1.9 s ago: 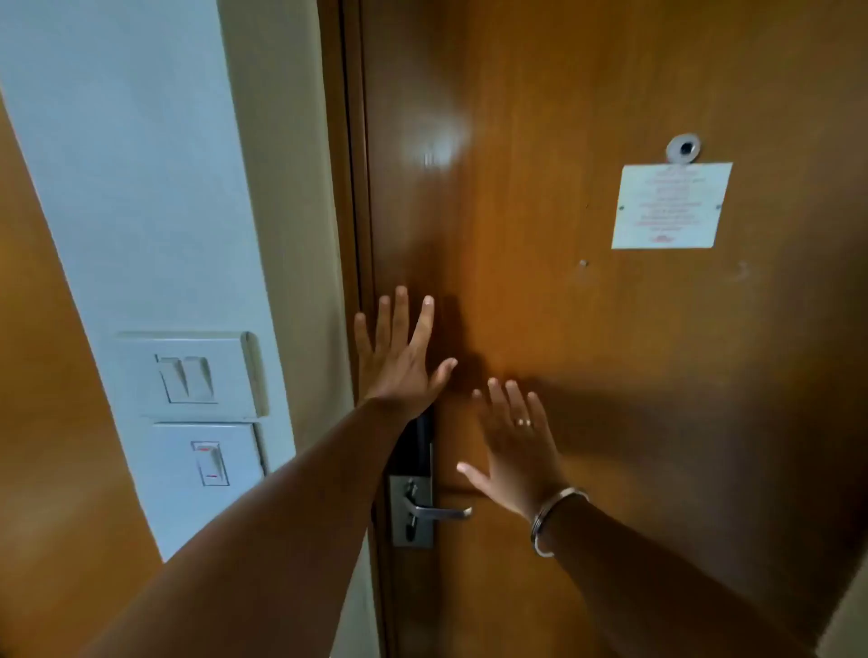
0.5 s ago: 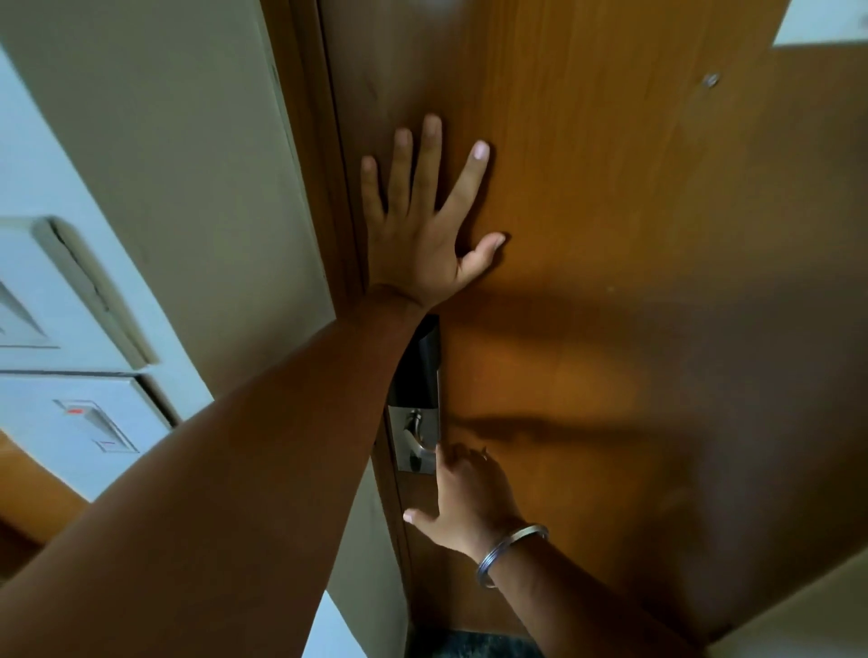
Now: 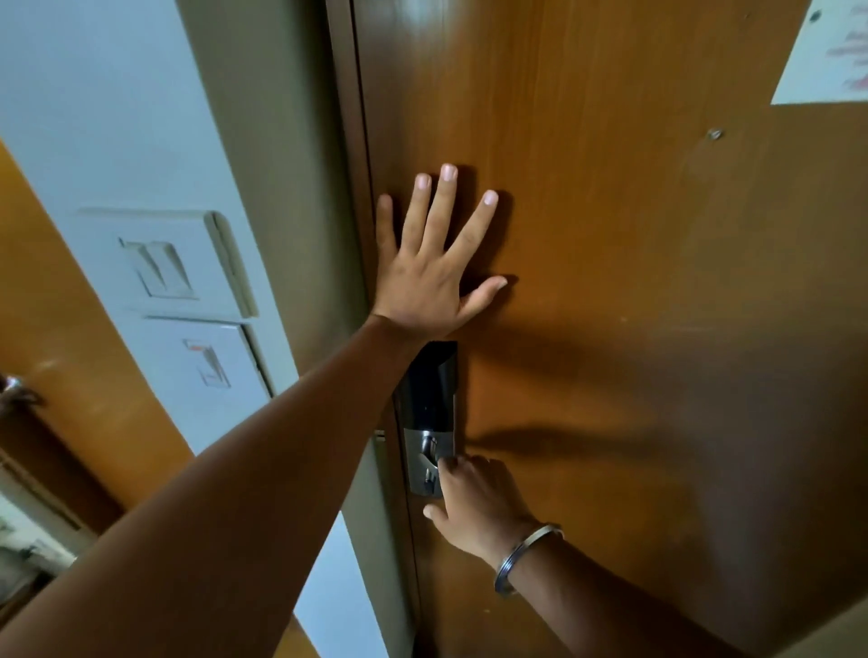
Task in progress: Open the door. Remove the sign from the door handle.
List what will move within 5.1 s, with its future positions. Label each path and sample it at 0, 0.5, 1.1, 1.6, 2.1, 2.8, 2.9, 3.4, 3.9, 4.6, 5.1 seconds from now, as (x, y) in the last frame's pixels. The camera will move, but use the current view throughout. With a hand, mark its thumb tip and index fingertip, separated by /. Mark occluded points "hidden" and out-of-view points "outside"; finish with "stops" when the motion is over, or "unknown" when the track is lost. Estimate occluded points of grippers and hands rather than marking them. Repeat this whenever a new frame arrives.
brown wooden door: (604, 305) (573, 378) outside hidden hidden hidden hidden hidden hidden outside (507, 557)
left hand: (502, 269)/(479, 187) (473, 319)/(461, 237) (332, 607)/(373, 468) outside outside outside outside unknown
right hand: (421, 496)/(441, 469) (401, 564)/(434, 523) outside unknown

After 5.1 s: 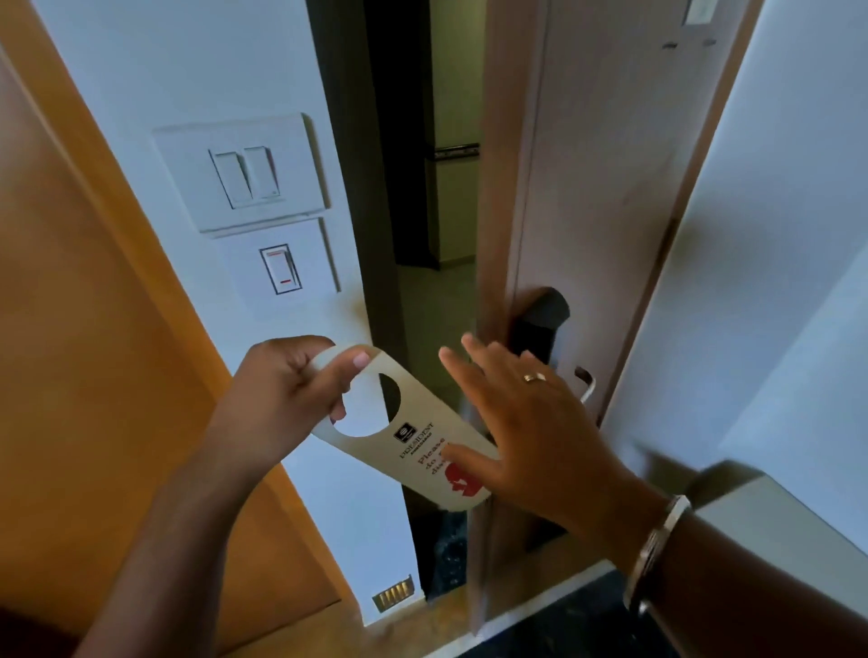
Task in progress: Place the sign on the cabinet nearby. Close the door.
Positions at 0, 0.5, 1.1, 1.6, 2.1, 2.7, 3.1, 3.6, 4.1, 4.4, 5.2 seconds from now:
brown wooden door: (576, 231) (576, 231) (576, 231) (576, 231) (576, 231) (576, 231) (576, 231) (615, 50) (570, 78) (558, 86) (505, 99)
white do-not-disturb sign: (406, 433) (602, 421) (782, 463) (788, 590) (789, 595) hidden hidden hidden hidden hidden hidden
left hand: (365, 345)/(346, 401) (579, 382)/(566, 406) (728, 424)/(722, 411) (748, 542)/(735, 523) (727, 547)/(719, 512) (612, 416)/(589, 369) (494, 255)/(468, 192) (457, 192)/(418, 125) (432, 189)/(402, 116) (427, 182)/(396, 112) (415, 181)/(390, 114)
right hand: (441, 448)/(448, 347) (625, 437)/(642, 433) (833, 488)/(849, 507) (856, 638)/outside (844, 649)/outside (665, 437)/(666, 385) (521, 265)/(529, 199) (469, 187)/(489, 110) (450, 181)/(464, 110) (444, 187)/(456, 112) (437, 185)/(446, 109)

